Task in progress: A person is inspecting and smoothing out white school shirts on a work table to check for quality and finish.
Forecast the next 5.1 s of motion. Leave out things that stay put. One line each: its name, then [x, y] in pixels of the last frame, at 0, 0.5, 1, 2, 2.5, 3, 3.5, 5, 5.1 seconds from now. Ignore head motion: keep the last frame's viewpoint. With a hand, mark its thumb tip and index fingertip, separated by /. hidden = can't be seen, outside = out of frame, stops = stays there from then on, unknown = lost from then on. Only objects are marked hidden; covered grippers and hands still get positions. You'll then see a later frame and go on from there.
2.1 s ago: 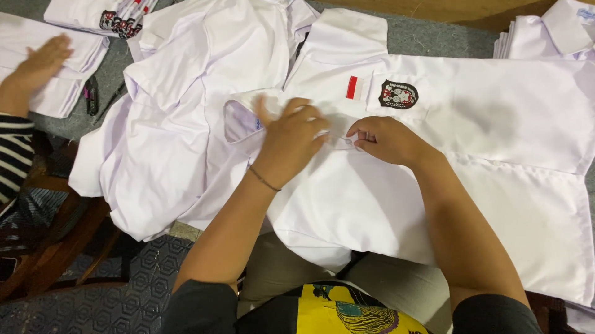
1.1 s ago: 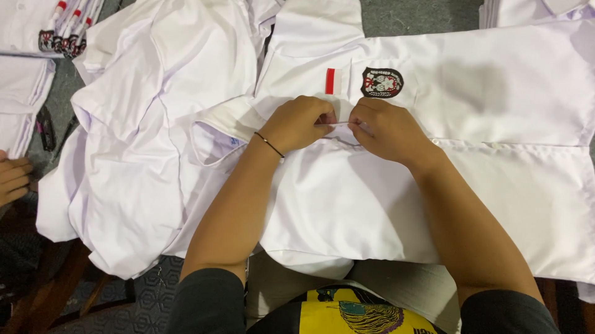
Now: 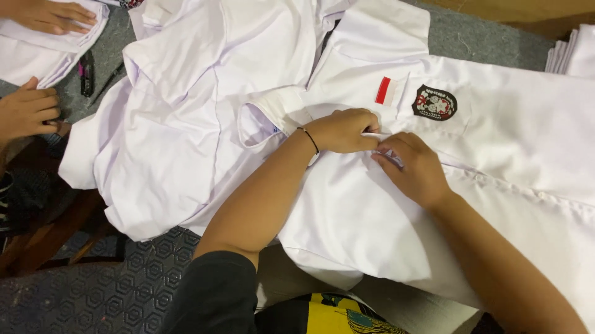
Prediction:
white school shirt with badge: [435, 164] [434, 165] [438, 163] [443, 163] [444, 164] [445, 165] [445, 165] [451, 166] [451, 165]
left hand: [380, 145]/[369, 141] [379, 142]/[373, 141] [377, 137]/[377, 138] [378, 142]/[378, 142] [382, 145]/[382, 147] [380, 147]/[380, 141] [378, 148]/[375, 139] [360, 150]/[363, 139] [351, 150]/[353, 137]
right hand: [377, 155]/[382, 150] [379, 150]/[384, 146] [381, 151]/[385, 146] [383, 145]/[388, 145] [383, 146]/[388, 141] [384, 142]/[390, 144] [387, 142]/[390, 145] [408, 146]/[407, 141] [414, 146]/[413, 142]

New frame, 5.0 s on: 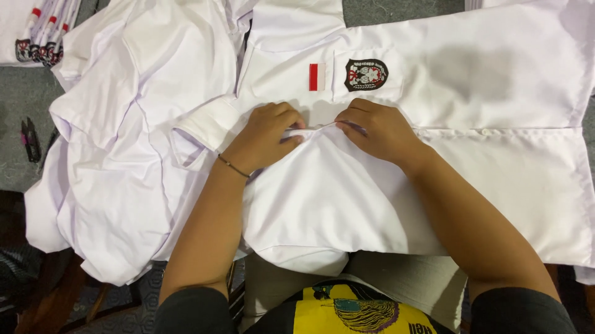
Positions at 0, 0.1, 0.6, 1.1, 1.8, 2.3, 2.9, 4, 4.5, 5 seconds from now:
left hand: [301, 141]/[301, 130] [292, 143]/[291, 130] [242, 136]/[229, 111] [210, 123]/[189, 115] [205, 127]/[194, 102] [365, 129]/[368, 125] [370, 126]/[367, 123] [365, 126]/[366, 128] [366, 125]/[365, 130] [364, 122]/[367, 124]
right hand: [341, 124]/[340, 120] [347, 123]/[345, 119] [526, 113]/[538, 106] [576, 112]/[585, 127] [577, 109]/outside [391, 135]/[389, 128] [389, 118]/[389, 117] [376, 136]/[379, 131] stops

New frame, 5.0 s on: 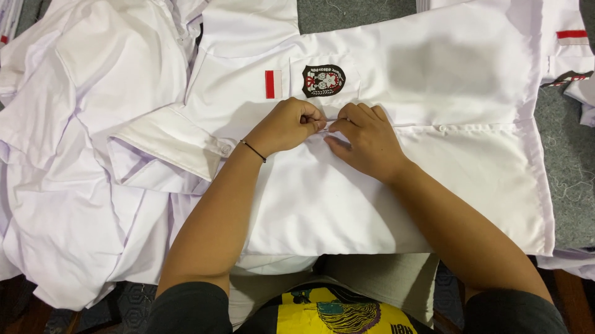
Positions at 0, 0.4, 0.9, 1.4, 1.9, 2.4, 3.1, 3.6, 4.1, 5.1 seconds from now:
left hand: [320, 124]/[324, 126] [320, 125]/[323, 126] [324, 128]/[325, 126] [325, 136]/[324, 126] [326, 133]/[323, 128] [323, 131]/[323, 129] [324, 132]/[325, 126] [323, 138]/[323, 128] [355, 133]/[359, 124] [378, 137]/[376, 132]
right hand: [331, 137]/[335, 131] [332, 136]/[334, 133] [330, 137]/[334, 130] [330, 132]/[334, 126] [330, 132]/[335, 128] [332, 127]/[340, 132] [332, 126]/[333, 128] [346, 133]/[346, 127] [395, 141]/[391, 130] [394, 141]/[392, 134]

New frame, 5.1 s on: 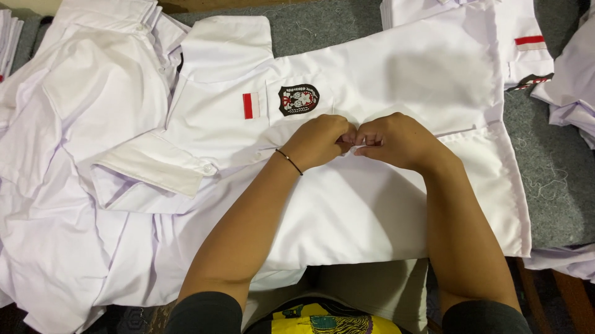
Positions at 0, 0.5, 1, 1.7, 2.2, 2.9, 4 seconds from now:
left hand: [349, 150]/[347, 145] [347, 133]/[348, 134] [350, 139]/[347, 136] [356, 144]/[350, 141] [353, 136]/[355, 134] [353, 140]/[350, 134] [343, 134]/[349, 137]
right hand: [363, 153]/[362, 147] [365, 146]/[363, 141] [362, 144]/[360, 141] [360, 144]/[361, 144] [361, 142]/[360, 142] [357, 141]/[354, 120] [360, 137]/[362, 140]

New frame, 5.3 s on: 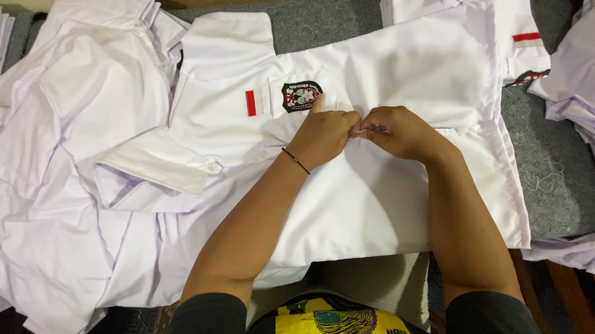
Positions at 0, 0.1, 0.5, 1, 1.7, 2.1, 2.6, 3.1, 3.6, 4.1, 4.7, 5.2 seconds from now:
left hand: [348, 131]/[352, 134] [351, 130]/[352, 132] [350, 138]/[352, 140] [344, 153]/[349, 152] [344, 153]/[352, 152] [342, 157]/[347, 154] [299, 162]/[309, 144] [266, 173]/[265, 150] [262, 173]/[259, 146] [348, 146]/[356, 137] [354, 147]/[350, 149] [382, 145]/[387, 137]
right hand: [366, 133]/[364, 133] [365, 131]/[364, 134] [366, 133]/[366, 134] [364, 142]/[363, 138] [364, 145]/[360, 141] [378, 128]/[373, 127] [483, 129]/[486, 111] [492, 115]/[500, 119] [488, 110]/[503, 120] [419, 140]/[417, 127] [421, 142]/[417, 137] [425, 137]/[422, 132]

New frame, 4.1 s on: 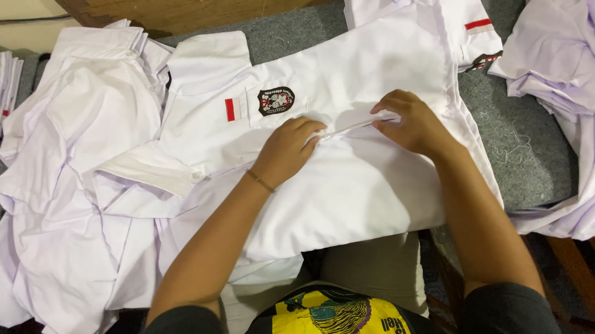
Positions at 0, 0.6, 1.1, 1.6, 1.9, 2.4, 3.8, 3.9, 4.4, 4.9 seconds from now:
left hand: [316, 138]/[324, 129] [325, 139]/[322, 141] [347, 133]/[351, 126] [377, 121]/[375, 121] [377, 121]/[374, 121] [374, 120]/[371, 124] [375, 120]/[374, 122] stops
right hand: [380, 125]/[376, 114] [383, 128]/[379, 123] [387, 123]/[383, 119] [386, 131]/[383, 124] [383, 131]/[382, 123] [380, 131]/[381, 125] [381, 126]/[385, 124] stops

